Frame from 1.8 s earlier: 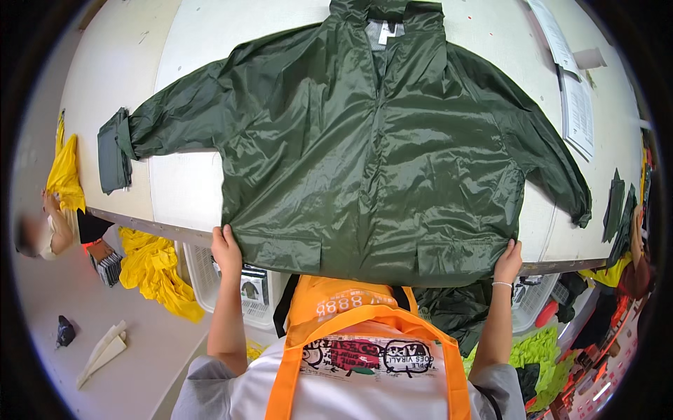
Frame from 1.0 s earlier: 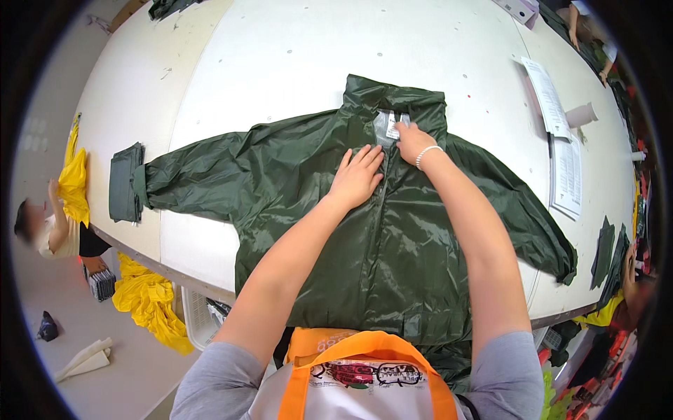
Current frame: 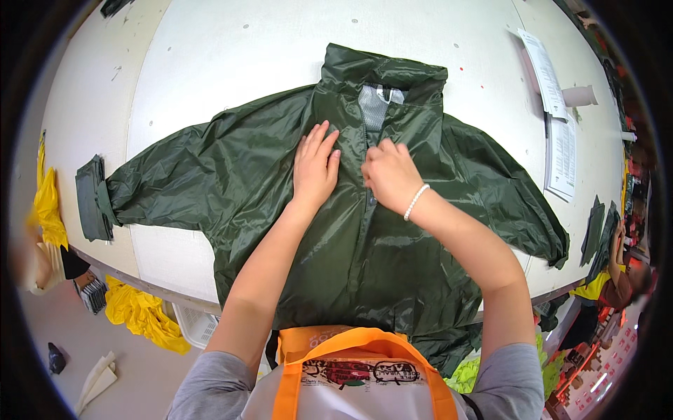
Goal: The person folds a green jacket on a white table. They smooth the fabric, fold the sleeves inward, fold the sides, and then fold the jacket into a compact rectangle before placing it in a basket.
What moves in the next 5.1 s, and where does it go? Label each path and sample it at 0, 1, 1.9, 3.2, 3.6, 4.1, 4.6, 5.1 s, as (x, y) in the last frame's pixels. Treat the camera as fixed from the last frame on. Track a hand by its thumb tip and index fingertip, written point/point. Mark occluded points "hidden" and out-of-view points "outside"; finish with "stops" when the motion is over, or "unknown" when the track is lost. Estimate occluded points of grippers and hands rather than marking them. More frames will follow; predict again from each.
dark green rain jacket: (360, 210) (352, 198) (349, 196) (351, 229) (352, 231) (351, 243) (348, 224) (350, 235)
left hand: (336, 151)/(336, 134) (361, 114)/(346, 119) (361, 105)/(356, 118) (366, 189)/(347, 198) (346, 186)/(338, 193) (346, 178)/(343, 193) (350, 178)/(347, 185) (261, 301)/(239, 283)
right hand: (370, 174)/(373, 173) (369, 120)/(384, 116) (368, 115)/(368, 113) (370, 199)/(374, 197) (356, 199)/(357, 198) (341, 196)/(350, 197) (352, 191)/(357, 188) (431, 295)/(453, 280)

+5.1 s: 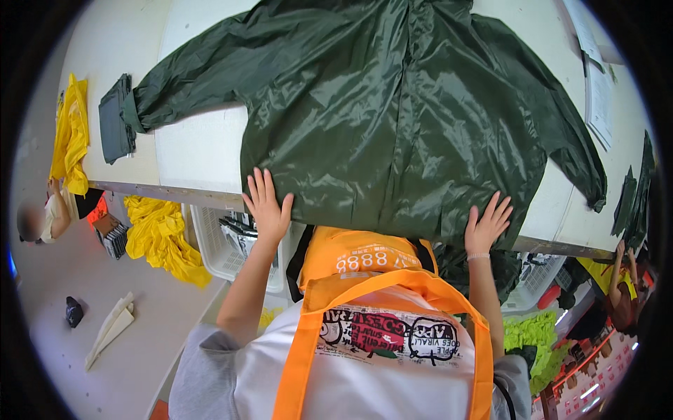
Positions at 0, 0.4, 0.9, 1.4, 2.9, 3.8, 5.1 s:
dark green rain jacket: (394, 115) (393, 86) (403, 73) (401, 80) (401, 69) (417, 75) (409, 81)
left hand: (289, 191)/(266, 169) (304, 101)/(277, 83) (401, 66)/(393, 77) (400, 55)/(398, 69) (333, 182)/(322, 155) (396, 200)/(379, 206) (396, 171)/(395, 135)
right hand: (476, 202)/(500, 188) (462, 107)/(481, 92) (412, 73)/(414, 72) (400, 73)/(405, 74) (428, 179)/(445, 163) (401, 209)/(406, 208) (578, 154)/(579, 148)

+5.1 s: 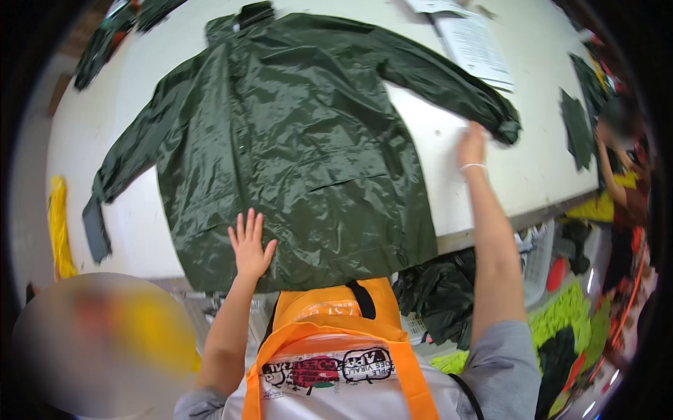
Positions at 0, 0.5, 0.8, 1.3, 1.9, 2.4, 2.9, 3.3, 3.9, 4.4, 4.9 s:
dark green rain jacket: (273, 147) (273, 147) (273, 147) (273, 158) (274, 161) (280, 164) (281, 167) (279, 165) (278, 168) (270, 169) (278, 161)
small thread snips: hidden (484, 159) (331, 202) (254, 236) (246, 217) (267, 229) (246, 231) (248, 231) (246, 231) (245, 227) (259, 215)
left hand: (274, 242)/(259, 216) (299, 259)/(281, 236) (251, 261)/(228, 240) (212, 252)/(200, 235) (218, 222)/(218, 216) (260, 225)/(259, 220) (254, 211)/(253, 209) (253, 213)/(252, 210) (250, 217)/(249, 213) (238, 213)/(237, 211) (202, 261)/(203, 259)
right hand: (462, 133)/(462, 125) (483, 160)/(481, 160) (350, 199)/(355, 203) (268, 234)/(270, 220) (258, 215)/(255, 208) (275, 226)/(276, 224) (262, 230)/(269, 225) (264, 232)/(270, 226) (262, 230)/(267, 227) (264, 221)/(262, 216) (268, 203)/(274, 201)

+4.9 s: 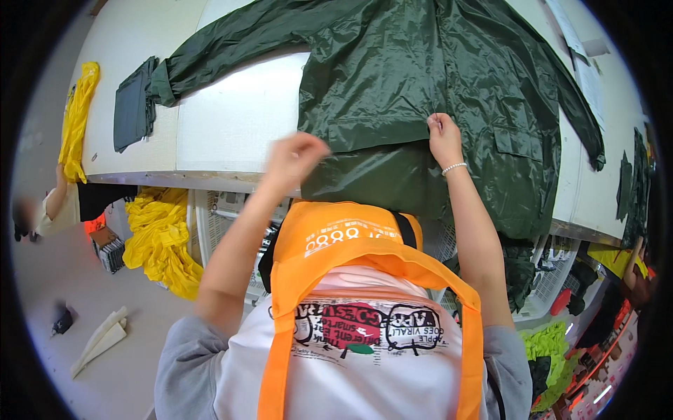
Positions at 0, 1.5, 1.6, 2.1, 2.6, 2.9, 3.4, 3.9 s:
dark green rain jacket: (436, 84) (441, 84) (441, 87) (417, 87) (425, 70) (415, 68) (440, 88) (428, 93)
small thread snips: (437, 124) (423, 129) (433, 124) (402, 144) (430, 186) (433, 189) (360, 157) (314, 176)
left hand: (325, 153)/(325, 151) (408, 120)/(405, 121) (402, 138)/(398, 138) (268, 255)/(257, 250) (185, 87)/(168, 100) (174, 65)/(170, 62) (281, 169)/(274, 165) (260, 173)/(269, 160)
right hand: (429, 118)/(431, 119) (427, 133)/(435, 130) (431, 128)/(438, 119) (401, 144)/(401, 140) (423, 182)/(423, 183) (425, 182)/(423, 181) (338, 168)/(341, 135) (294, 183)/(297, 171)

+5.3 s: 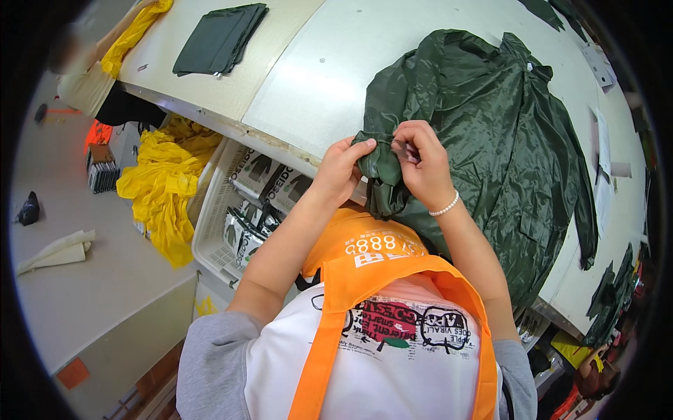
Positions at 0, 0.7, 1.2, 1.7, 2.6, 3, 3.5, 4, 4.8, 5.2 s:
dark green rain jacket: (494, 157) (494, 159) (496, 156) (496, 154) (499, 160) (505, 169) (493, 158) (491, 160) (493, 159) (495, 157)
small thread snips: (408, 150) (434, 144) (425, 145) (419, 141) (454, 157) (467, 164) (470, 199) (464, 205) (414, 192) (414, 199)
left hand: (370, 142)/(378, 140) (380, 136)/(389, 140) (388, 133)/(397, 140) (389, 132)/(398, 139) (369, 105)/(364, 103) (391, 169)/(381, 158) (361, 149)/(354, 146) (372, 162)/(377, 151) (377, 175)/(371, 171) (370, 174)/(366, 169)
right hand: (401, 146)/(403, 139) (416, 138)/(421, 136) (420, 151)/(430, 140) (415, 149)/(427, 137) (396, 153)/(414, 158) (448, 149)/(462, 144) (450, 188)/(467, 184) (445, 208)/(462, 195) (402, 195)/(418, 184) (388, 192)/(393, 183)

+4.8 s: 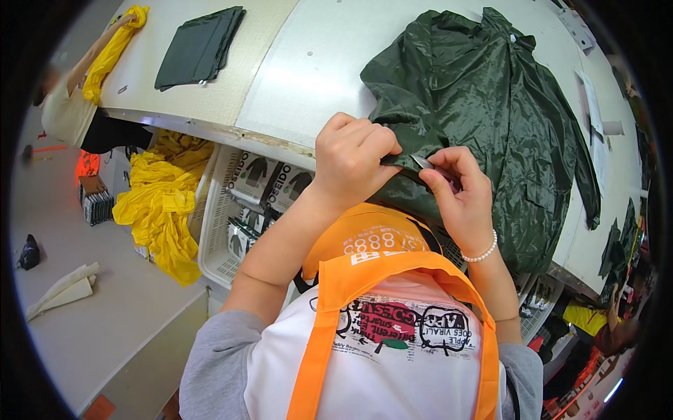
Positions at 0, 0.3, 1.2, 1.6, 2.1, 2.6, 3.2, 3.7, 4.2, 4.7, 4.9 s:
dark green rain jacket: (492, 131) (499, 127) (479, 119) (473, 110) (493, 140) (503, 152) (516, 151) (509, 141) (504, 144) (472, 131) (503, 137)
small thread snips: (433, 169) (435, 177) (443, 157) (399, 149) (446, 200) (513, 232) (545, 199) (549, 183) (550, 181) (592, 218) (603, 230)
left hand: (394, 157)/(390, 153) (385, 157)/(383, 151) (363, 145)/(356, 141) (365, 141)/(358, 136) (211, 97)/(208, 92) (485, 223)/(489, 192) (506, 203)/(522, 187) (511, 169)/(503, 165) (516, 163)/(510, 166) (518, 215)/(517, 206) (535, 214)/(537, 204)
right hand: (422, 174)/(435, 161) (408, 173)/(413, 162) (419, 143)/(423, 143) (392, 155)/(405, 145) (444, 200)/(451, 188) (519, 234)/(521, 223) (546, 203)/(544, 191) (546, 182)/(544, 188) (546, 181)/(544, 187) (589, 221)/(587, 229) (596, 218)/(597, 220)

